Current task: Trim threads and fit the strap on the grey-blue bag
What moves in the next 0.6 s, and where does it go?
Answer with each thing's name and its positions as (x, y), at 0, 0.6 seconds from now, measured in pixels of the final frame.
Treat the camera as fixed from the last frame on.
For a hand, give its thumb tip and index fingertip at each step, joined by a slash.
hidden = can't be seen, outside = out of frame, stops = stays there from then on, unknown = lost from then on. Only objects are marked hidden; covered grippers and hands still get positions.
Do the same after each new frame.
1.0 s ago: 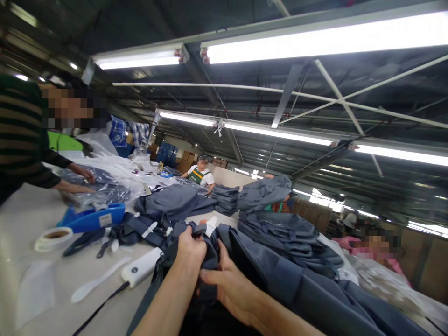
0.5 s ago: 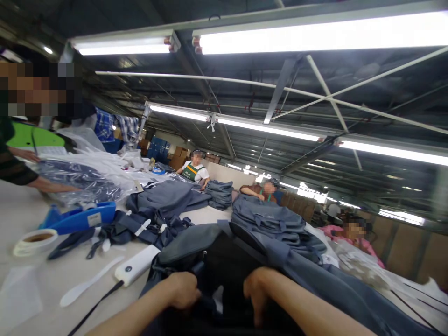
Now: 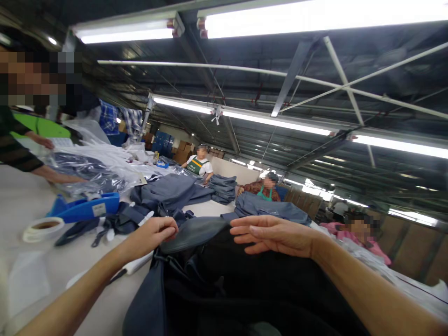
grey-blue fabric bag: (224, 285) (221, 272)
left hand: (174, 230)/(173, 239) (152, 261)/(152, 262)
right hand: (247, 235)/(231, 228) (270, 236)/(247, 230)

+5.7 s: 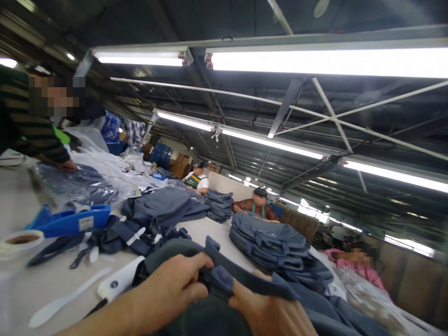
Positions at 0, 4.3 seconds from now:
grey-blue fabric bag: (210, 289) (228, 316)
left hand: (202, 294)/(214, 276) (167, 296)/(163, 276)
right hand: (241, 295)/(241, 302) (259, 269)/(241, 244)

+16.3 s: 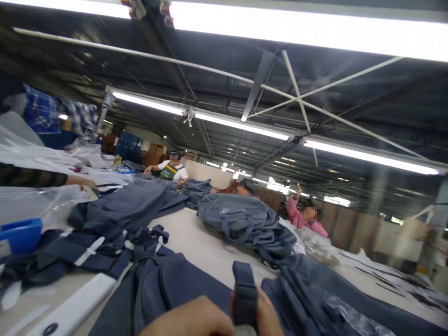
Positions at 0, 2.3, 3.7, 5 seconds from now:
grey-blue fabric bag: (171, 294) (140, 307) hidden (169, 301)
bundled grey-blue shoulder strap: (244, 297) (49, 226) (39, 228) outside
right hand: (243, 286)/(239, 285) (158, 277)/(153, 283) unknown

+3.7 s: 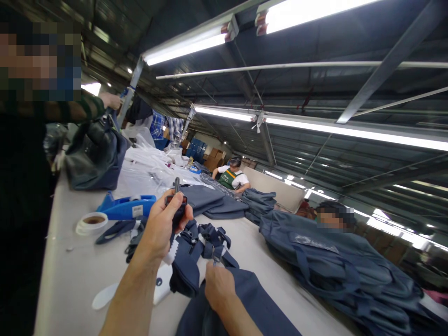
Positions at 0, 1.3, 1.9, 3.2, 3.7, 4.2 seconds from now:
grey-blue fabric bag: hidden (242, 318) (238, 316) (236, 327) stops
bundled grey-blue shoulder strap: (176, 207) (166, 296) (163, 293) (162, 294) (163, 295) (158, 293)
left hand: (188, 193)/(181, 202) (227, 289)/(224, 287) (219, 293)/(223, 292) (221, 283)/(215, 292) (224, 296)/(219, 302) (215, 285)/(214, 292)

